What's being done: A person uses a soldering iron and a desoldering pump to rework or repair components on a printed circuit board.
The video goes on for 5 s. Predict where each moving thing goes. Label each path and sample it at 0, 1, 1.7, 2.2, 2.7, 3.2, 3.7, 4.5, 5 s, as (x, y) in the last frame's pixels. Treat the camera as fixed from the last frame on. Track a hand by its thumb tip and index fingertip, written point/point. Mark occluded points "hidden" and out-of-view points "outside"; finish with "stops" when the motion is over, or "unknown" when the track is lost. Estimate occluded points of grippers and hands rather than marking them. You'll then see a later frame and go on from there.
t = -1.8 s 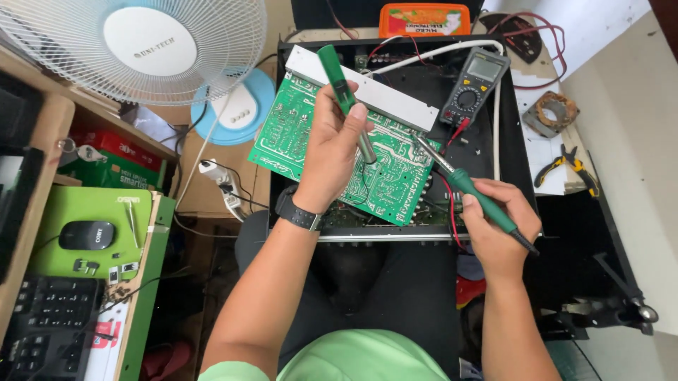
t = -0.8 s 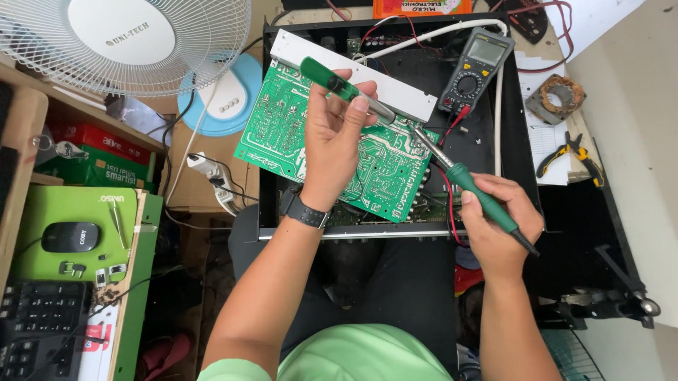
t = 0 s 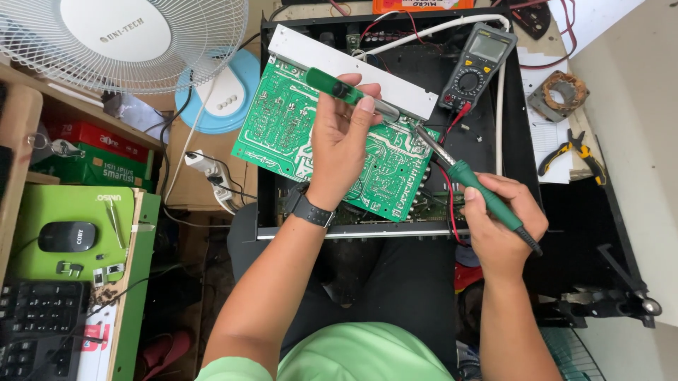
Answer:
green and silver desoldering pump: (355, 97) (362, 102) (361, 103) (369, 106) (372, 108) (315, 101) (342, 115) (340, 82) (340, 85)
left hand: (367, 102)/(358, 78) (374, 108)/(369, 85) (372, 109)/(368, 90) (379, 111)/(376, 92) (383, 112)/(381, 96) (310, 98)/(316, 77) (319, 75)/(353, 131) (356, 80)/(355, 64) (364, 94)/(348, 59)
right hand: (475, 187)/(484, 180) (473, 187)/(482, 181) (473, 186)/(481, 181) (471, 187)/(480, 181) (470, 186)/(476, 181) (472, 188)/(480, 183) (469, 191)/(478, 181) (482, 189)/(490, 182) (491, 191)/(498, 186)

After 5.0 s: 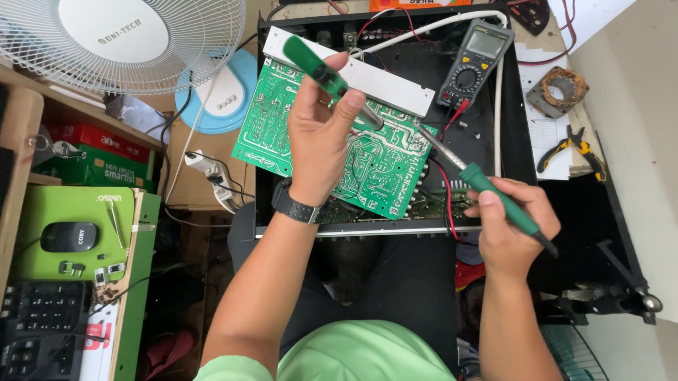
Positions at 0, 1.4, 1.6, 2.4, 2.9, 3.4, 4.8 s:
green and silver desoldering pump: (336, 86) (327, 156) (314, 155) (185, 195) (276, 205) (327, 198) (136, 286)
green-handled soldering iron: (486, 188) (648, 80) (625, 82) (632, 73) (640, 61) stops
metal tweezers: (114, 224) (114, 224) (114, 224) (114, 224) (114, 224) (114, 224) (120, 202)
left hand: (360, 95)/(344, 59) (345, 164)/(331, 134) (330, 158)/(314, 134) (204, 196)/(183, 182) (281, 215)/(281, 203) (327, 201)/(333, 183) (139, 271)/(141, 263)
right hand: (489, 190)/(495, 185) (593, 78)/outside (577, 91)/(631, 74) (372, 186)/(365, 182) (508, 161)/(504, 152) (471, 188)/(467, 179) (138, 204)/(140, 191)

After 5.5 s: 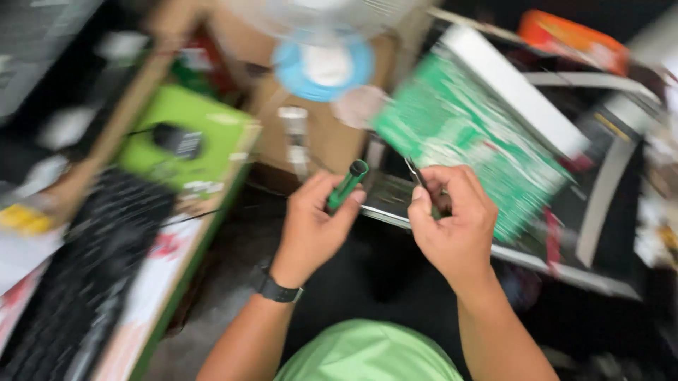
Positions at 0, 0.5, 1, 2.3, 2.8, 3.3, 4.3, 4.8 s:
green and silver desoldering pump: (341, 194) (448, 196) (441, 212) stops
metal tweezers: (423, 187) (567, 191) (544, 183) (546, 187) (547, 184) stops
left hand: (360, 195)/(359, 188) (444, 195)/(460, 181) (443, 221)/(459, 192) (462, 211)/(460, 190) stops
right hand: (422, 187)/(422, 176) (553, 185)/(560, 177) (532, 177)/(533, 172) (533, 183)/(536, 178) stops

